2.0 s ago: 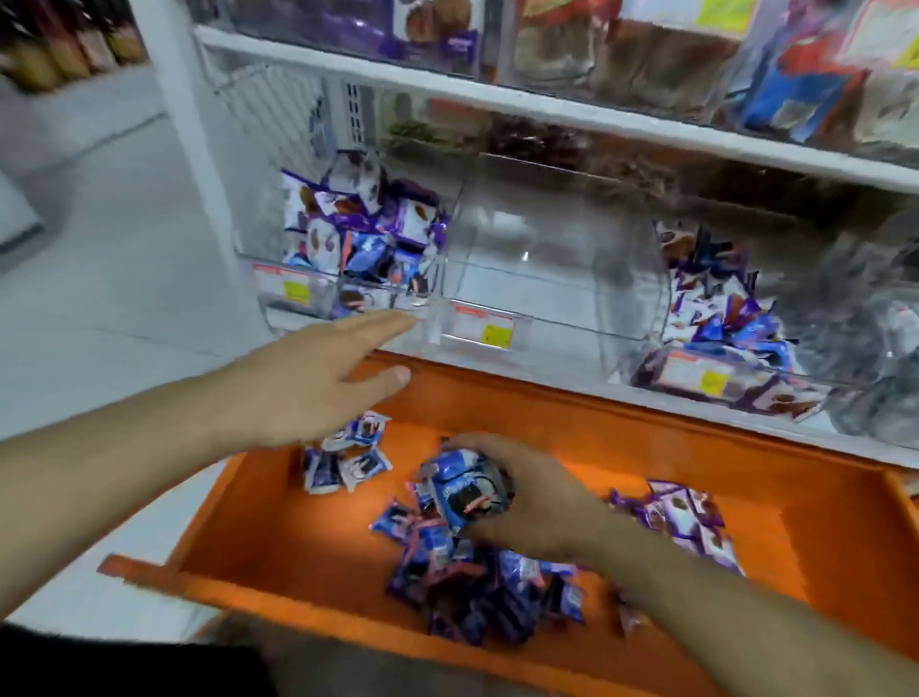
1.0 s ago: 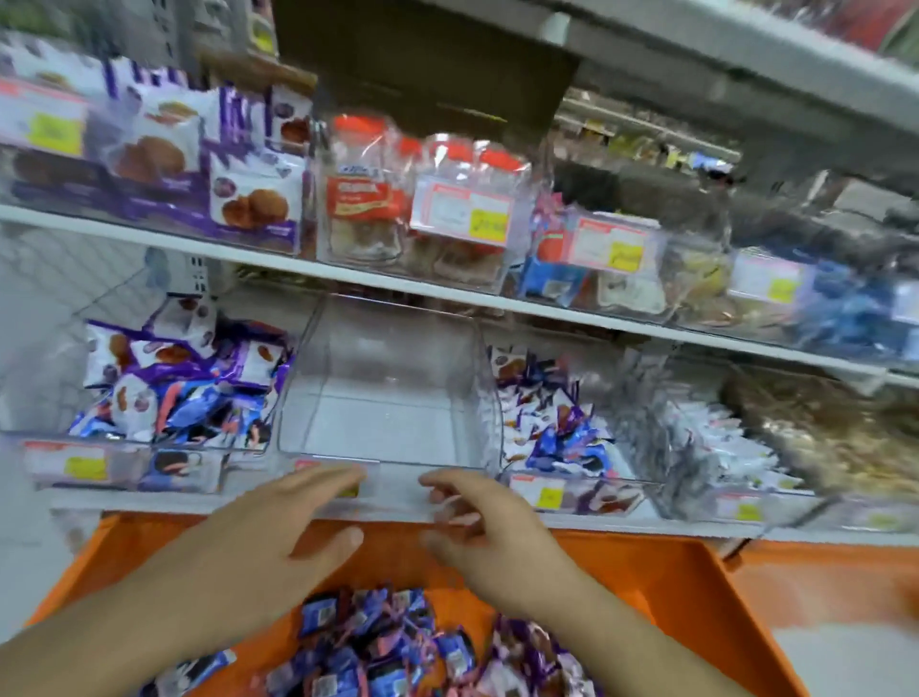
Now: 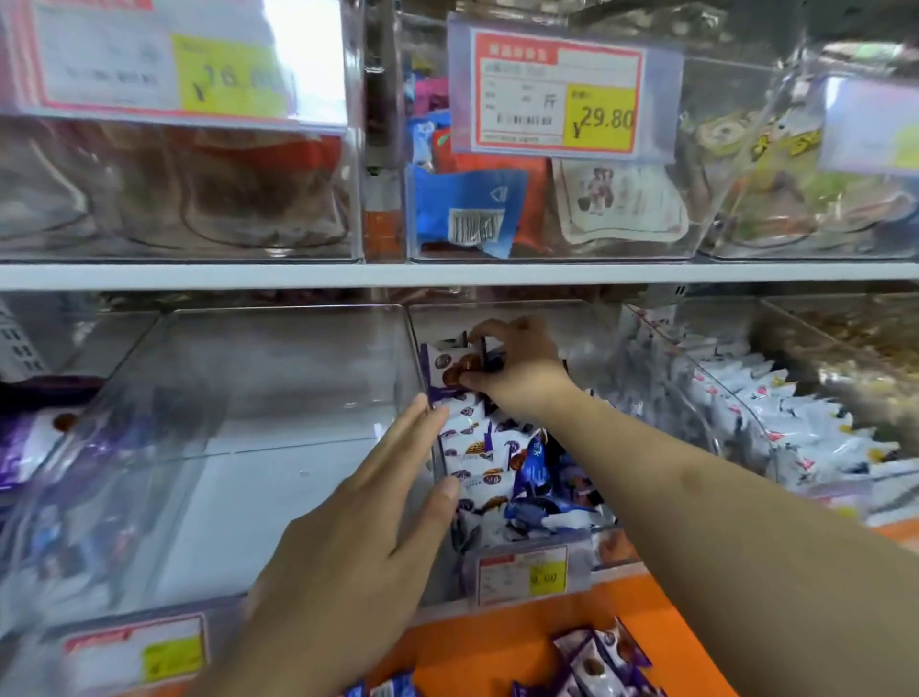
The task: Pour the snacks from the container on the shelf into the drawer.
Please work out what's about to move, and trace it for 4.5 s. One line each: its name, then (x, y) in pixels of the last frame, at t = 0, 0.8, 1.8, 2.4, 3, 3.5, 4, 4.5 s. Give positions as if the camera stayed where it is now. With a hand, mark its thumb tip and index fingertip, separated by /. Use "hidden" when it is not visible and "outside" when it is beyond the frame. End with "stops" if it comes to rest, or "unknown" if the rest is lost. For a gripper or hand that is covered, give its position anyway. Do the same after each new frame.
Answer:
purple and white cookie packet: (451, 368) (491, 430) outside outside outside hidden hidden hidden
blue and pink snack packet: hidden (508, 371) (508, 371) (508, 371) (508, 371) (508, 371) (481, 358) (480, 354)
left hand: (465, 480)/(455, 388) (481, 494)/(434, 379) outside outside outside (506, 472)/(470, 375) (476, 465)/(454, 381) (481, 466)/(458, 375)
right hand: (457, 379)/(469, 347) (527, 452)/(542, 424) outside outside outside/(651, 625) (680, 589)/(660, 525) (460, 384)/(455, 318) (466, 352)/(460, 350)

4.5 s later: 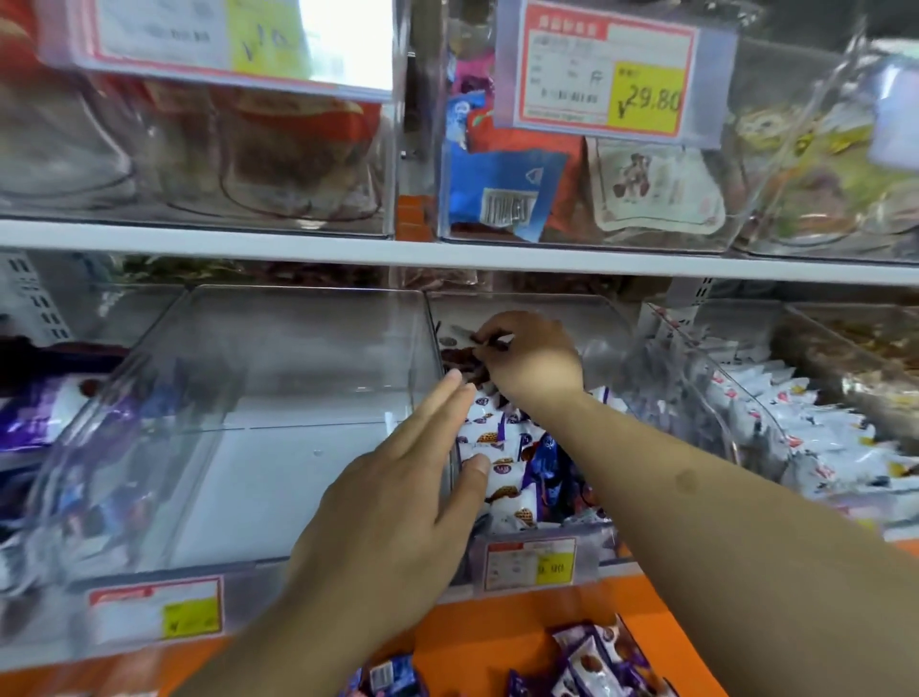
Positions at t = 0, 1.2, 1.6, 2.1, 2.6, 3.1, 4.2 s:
blue and pink snack packet: (495, 345) (671, 653) outside hidden hidden hidden hidden
few purple and white cookie packets: hidden hidden hidden hidden (484, 417) (472, 401) (485, 396)
left hand: (497, 450)/(479, 359) outside/(570, 683) outside outside (494, 501)/(463, 371) (495, 456)/(466, 381) (497, 477)/(482, 380)
right hand: (483, 342)/(476, 339) (722, 621)/(695, 626) outside outside/(332, 696) (576, 471)/(579, 400) (448, 431)/(442, 357) (463, 427)/(496, 374)

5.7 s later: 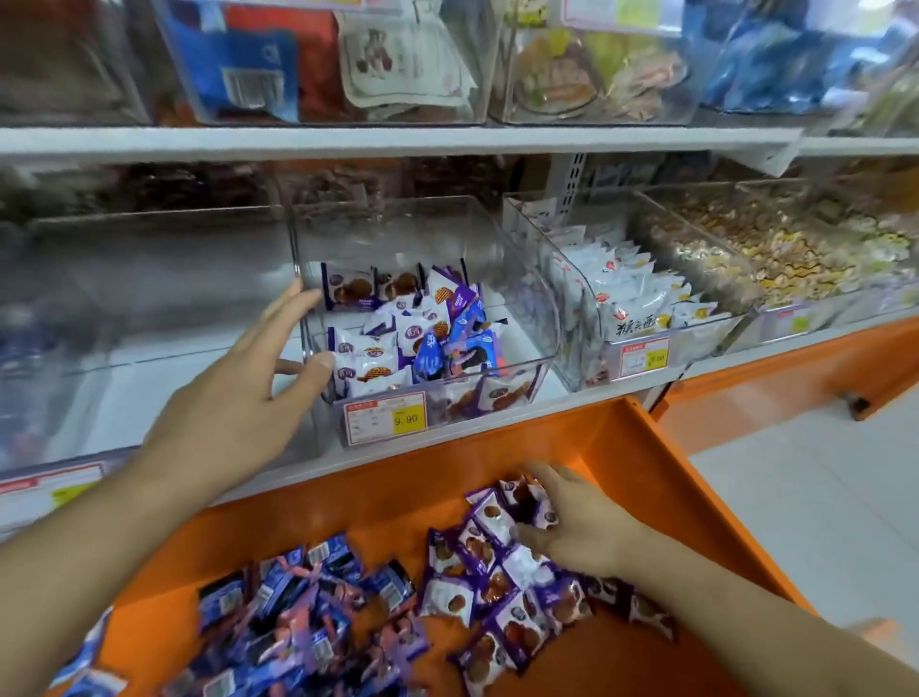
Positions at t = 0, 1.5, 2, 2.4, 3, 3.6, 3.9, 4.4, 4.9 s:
few purple and white cookie packets: (526, 502) (479, 519) hidden hidden hidden hidden hidden hidden hidden
handful of blue and pink snack packets: (459, 345) (411, 370) (262, 632) (282, 627) hidden hidden hidden hidden hidden
purple and white cookie packets: hidden hidden hidden hidden hidden (370, 340) (383, 353) (452, 275) (568, 493)
left hand: (333, 354)/(323, 286) (323, 343)/(307, 275) (319, 352)/(307, 288) (319, 349)/(306, 283) (322, 344)/(303, 270) (326, 347)/(310, 277) (328, 348)/(312, 277) (328, 351)/(311, 277) (335, 354)/(325, 287)
right hand: (506, 529)/(515, 463) (451, 393)/(436, 331) (282, 669)/(238, 570) (363, 495)/(323, 491) (340, 380)/(335, 296) (348, 349)/(348, 309) (367, 328)/(358, 319) (470, 258)/(467, 242) (569, 483)/(566, 473)

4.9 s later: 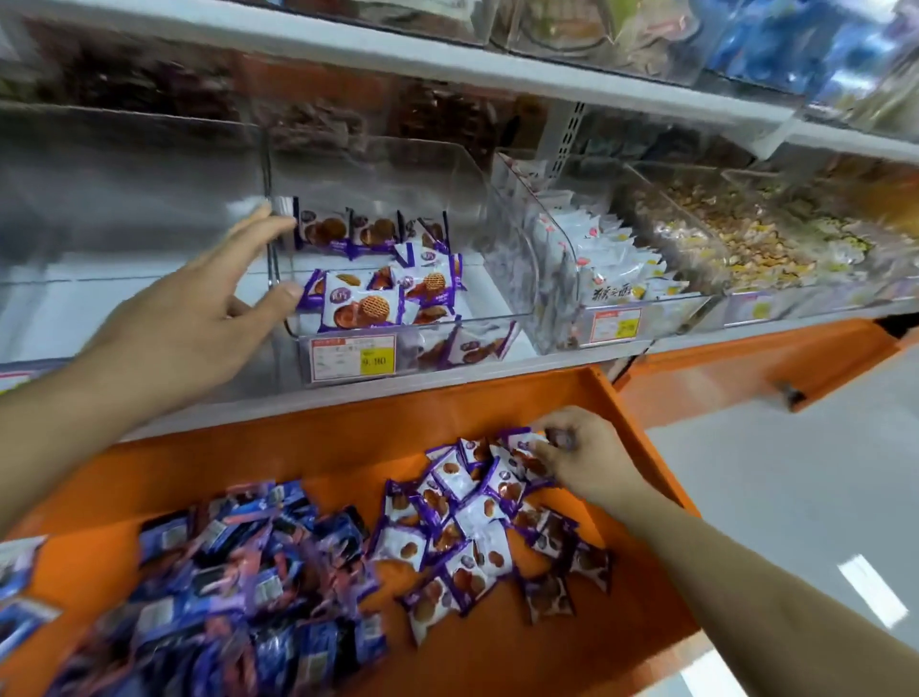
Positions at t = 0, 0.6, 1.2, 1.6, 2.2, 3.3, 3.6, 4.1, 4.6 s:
purple and white cookie packets: (528, 453) (496, 439) (496, 439) (496, 439) (496, 439) hidden hidden hidden hidden
small bunch of purple cookie packets: (360, 305) (360, 305) (382, 281) (387, 290) (432, 224) (509, 441) stops
handful of purple cookie packets: (373, 233) (373, 233) (373, 233) (373, 233) (373, 233) (373, 233) (373, 233) (355, 247) (361, 251)
left hand: (306, 282)/(299, 212) (300, 275)/(289, 199) (290, 271)/(277, 188) (294, 270)/(279, 191) (293, 269)/(278, 190) (300, 273)/(290, 197) (298, 269)/(285, 188) (291, 271)/(275, 187) (295, 274)/(276, 189)
right hand: (531, 444)/(528, 433) (452, 262)/(444, 246) (357, 291)/(384, 283) (358, 328)/(394, 302) (400, 247)/(414, 241) (480, 365)/(470, 356) (362, 244)/(383, 187) (338, 277)/(349, 223) (368, 273)/(364, 241)

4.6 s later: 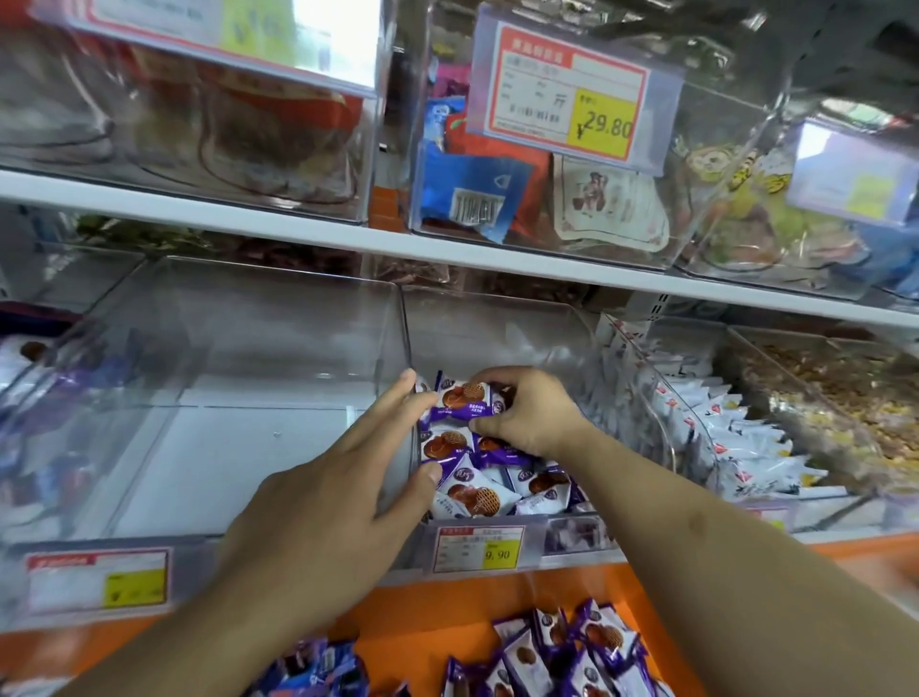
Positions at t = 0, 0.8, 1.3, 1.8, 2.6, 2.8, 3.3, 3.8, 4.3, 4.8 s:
handful of purple cookie packets: (470, 402) (656, 684) (608, 663) (608, 663) (608, 663) (608, 663) hidden hidden hidden hidden
bunch of purple cookie packets: (467, 486) (467, 486) (467, 486) (452, 474) (485, 438) (508, 429) (715, 656) (677, 660) (637, 643) (637, 643)
left hand: (451, 469)/(439, 376) (455, 471)/(450, 393) (454, 472)/(450, 391) (455, 468)/(448, 381) (448, 466)/(441, 380) (451, 467)/(443, 381) (455, 471)/(452, 393) (458, 475)/(455, 395) (456, 470)/(449, 381) (445, 465)/(438, 380)
right hand: (475, 427)/(473, 393) outside/(644, 628) (623, 612)/(600, 565) (437, 509)/(413, 462) (477, 446)/(457, 395) (513, 432)/(486, 383) (700, 640)/(686, 563) (663, 661)/(639, 583) (484, 427)/(478, 362) (490, 410)/(465, 396)

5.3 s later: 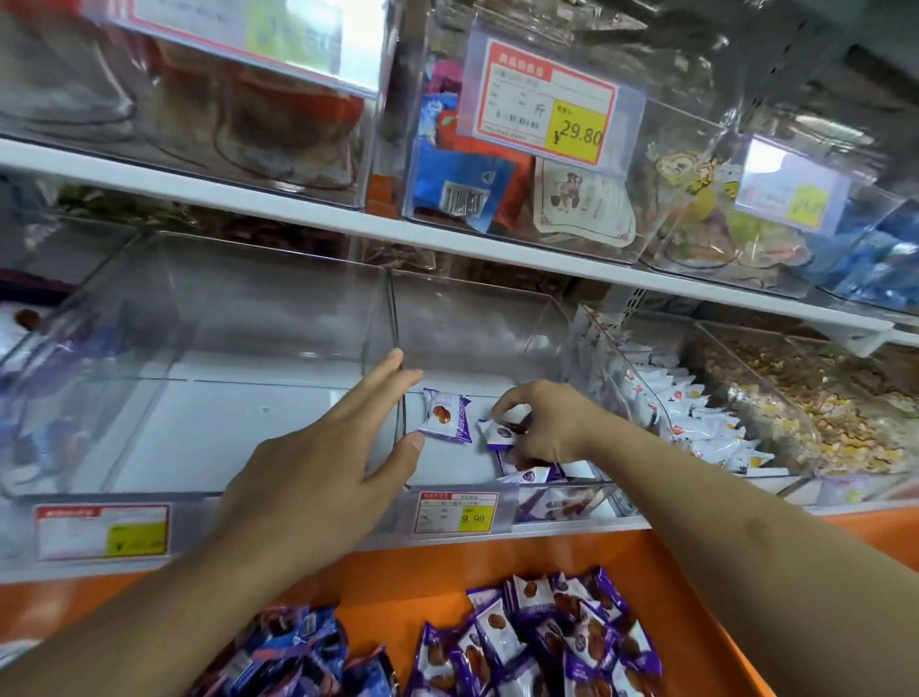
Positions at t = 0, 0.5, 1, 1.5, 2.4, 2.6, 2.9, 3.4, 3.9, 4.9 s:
last few purple cookie packets: (503, 433) (473, 427) (435, 405) (462, 396) (613, 604) (595, 605) (595, 605) (595, 605) hidden hidden
pair of purple cookie packets: hidden hidden (500, 466) (500, 466) (500, 466) (500, 466) (501, 468) (506, 408) (585, 612) outside
left hand: (429, 436)/(419, 357) (425, 438)/(418, 359) (428, 437)/(420, 359) (429, 438)/(421, 362) (433, 442)/(433, 372) (435, 440)/(431, 368) (437, 439)/(431, 364) (426, 438)/(422, 367) (426, 440)/(430, 378) (292, 563)/(306, 427)
right hand: (509, 460)/(492, 418) (497, 462)/(477, 416) (444, 412)/(420, 371) (455, 421)/(449, 381) (594, 633)/(585, 559) (596, 500)/(581, 489) (510, 462)/(483, 416) (513, 428)/(508, 395) (596, 654)/(600, 600) outside/(458, 645)

